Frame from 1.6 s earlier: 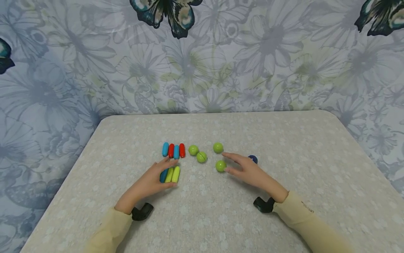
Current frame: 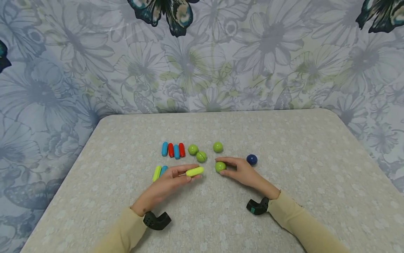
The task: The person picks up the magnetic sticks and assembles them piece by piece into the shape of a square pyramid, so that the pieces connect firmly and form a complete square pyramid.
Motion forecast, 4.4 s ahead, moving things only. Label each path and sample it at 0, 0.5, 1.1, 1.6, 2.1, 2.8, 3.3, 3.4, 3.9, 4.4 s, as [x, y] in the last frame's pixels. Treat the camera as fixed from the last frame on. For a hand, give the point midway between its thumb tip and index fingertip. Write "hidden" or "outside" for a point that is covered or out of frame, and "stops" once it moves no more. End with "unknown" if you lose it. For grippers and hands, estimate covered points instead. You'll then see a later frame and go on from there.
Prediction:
lime yellow magnetic stick: [194, 171] [209, 182] [208, 183] [207, 182] [208, 183] [208, 183] [208, 183] [208, 183] [209, 183] [209, 180]
green magnetic ball: [220, 167] [220, 167] [229, 178] [222, 182] [222, 182] [222, 182] [222, 182] [222, 182] stops
green magnetic ball with seam: [201, 157] [201, 157] [201, 157] [201, 157] [201, 157] [203, 157] [202, 161] [200, 164] [191, 182] [195, 180]
left hand: [190, 172] [205, 180] [204, 183] [203, 182] [198, 172] [200, 157] [199, 160] [197, 163] [188, 181] [191, 179]
right hand: [213, 166] [213, 166] [221, 177] [214, 182] [215, 183] [215, 183] [215, 183] [215, 183] [216, 182] [217, 180]

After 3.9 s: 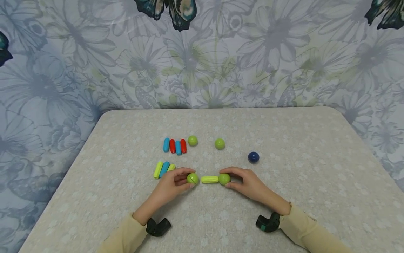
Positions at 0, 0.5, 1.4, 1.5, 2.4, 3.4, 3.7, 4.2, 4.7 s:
lime yellow magnetic stick: [210, 180] [211, 177] [222, 178] [224, 177] hidden [224, 179] stops
lime yellow magnetic stick: [158, 170] [158, 170] [158, 170] [158, 170] [158, 170] [158, 162] [186, 163] [209, 168] [212, 168]
green magnetic ball: [224, 179] [225, 177] [227, 194] [227, 194] hidden [228, 195] stops
green magnetic ball with seam: [193, 179] [196, 177] [219, 165] [221, 164] hidden [221, 165] [221, 165] [222, 165] [224, 167]
left hand: [190, 178] [192, 176] [212, 162] [212, 162] [160, 163] [153, 162] [179, 163] [203, 168] [202, 161]
right hand: [217, 179] [219, 177] [223, 170] [220, 163] unknown

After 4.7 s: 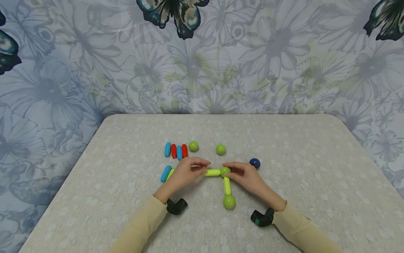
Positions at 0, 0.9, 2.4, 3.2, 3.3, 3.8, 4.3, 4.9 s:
lime yellow magnetic stick: [227, 186] [227, 186] [225, 189] [216, 200] stops
lime yellow magnetic stick: [213, 173] [213, 173] [215, 172] [225, 181] stops
green magnetic ball: [229, 202] [229, 202] [221, 204] [200, 204] stops
green magnetic ball with seam: [225, 172] [226, 172] [229, 175] [230, 197] stops
green magnetic ball: [194, 146] [193, 146] [202, 167] [221, 170] stops
left hand: [203, 166] [191, 145] [198, 166] [207, 164] [198, 162] [168, 175] [170, 177] [173, 178]
right hand: [220, 170] [220, 170] [223, 174] [224, 196] stops

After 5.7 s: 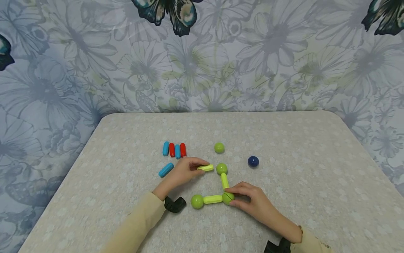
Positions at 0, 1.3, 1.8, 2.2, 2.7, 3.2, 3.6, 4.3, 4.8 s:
green magnetic ball: [219, 148] [219, 148] [218, 148] [227, 155] [229, 157] [220, 154] [198, 161] [195, 169] [194, 171]
left hand: [202, 168] [206, 142] [214, 148] [220, 152] [224, 157] [215, 155] [192, 161] [188, 170] [188, 172]
right hand: [222, 198] [217, 168] stops

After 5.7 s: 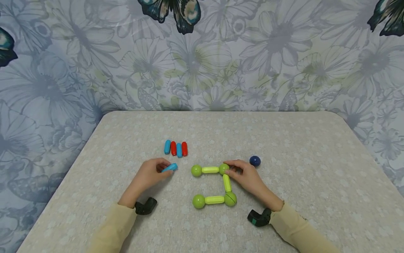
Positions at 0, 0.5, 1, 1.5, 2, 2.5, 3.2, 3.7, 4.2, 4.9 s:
light blue magnetic stick: [170, 169] [186, 181] [195, 187] [197, 185] [199, 183] stops
light blue magnetic stick: [167, 147] [167, 147] [167, 147] [167, 147] [167, 147] [167, 147] [167, 147] [167, 147] [162, 149] [191, 180]
left hand: [167, 169] [183, 179] [190, 184] [192, 183] [193, 179] [194, 173] [190, 168] [161, 142] [157, 149] [187, 178]

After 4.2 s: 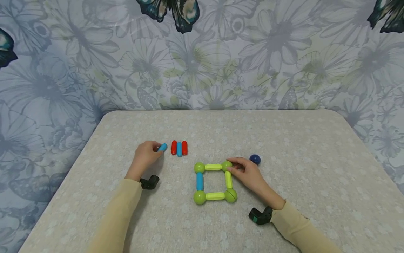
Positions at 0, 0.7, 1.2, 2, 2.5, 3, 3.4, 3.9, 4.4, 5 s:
lime yellow magnetic stick: [215, 196] [215, 196] [215, 196] [215, 196] [216, 196] [223, 187] [227, 173] stops
lime yellow magnetic stick: [229, 180] [229, 180] [229, 180] [229, 180] [228, 178] [218, 168] [212, 163] stops
lime yellow magnetic stick: [213, 167] [213, 167] [213, 167] [213, 167] [213, 167] [199, 171] [200, 176] stops
light blue magnetic stick: [199, 181] [199, 181] [199, 181] [199, 181] [200, 177] [201, 191] [215, 190] stops
light blue magnetic stick: [162, 148] [191, 179] [198, 185] [200, 189] [200, 188] [212, 193] [228, 184] stops
red magnetic stick: [174, 148] [174, 148] [174, 148] [174, 148] [174, 148] [174, 148] [174, 148] [174, 148] [173, 149] [179, 160]
green magnetic ball: [199, 197] [199, 197] [199, 197] [199, 197] [200, 198] [215, 202] [230, 190] stops
green magnetic ball with seam: [230, 195] [230, 195] [230, 195] [230, 195] [231, 195] [230, 175] [225, 162] stops
green magnetic ball: [227, 167] [227, 167] [227, 167] [227, 167] [227, 167] [207, 161] [199, 163] stops
green magnetic ball: [199, 168] [199, 168] [199, 168] [199, 168] [200, 168] [190, 183] [200, 191] stops
left hand: [157, 148] [187, 177] [194, 186] [188, 166] [197, 166] [188, 181] [194, 189] [172, 148] [169, 145] [176, 157]
right hand: [221, 165] [222, 164] [222, 164] [224, 167] [222, 196] [225, 174] [220, 160] stops

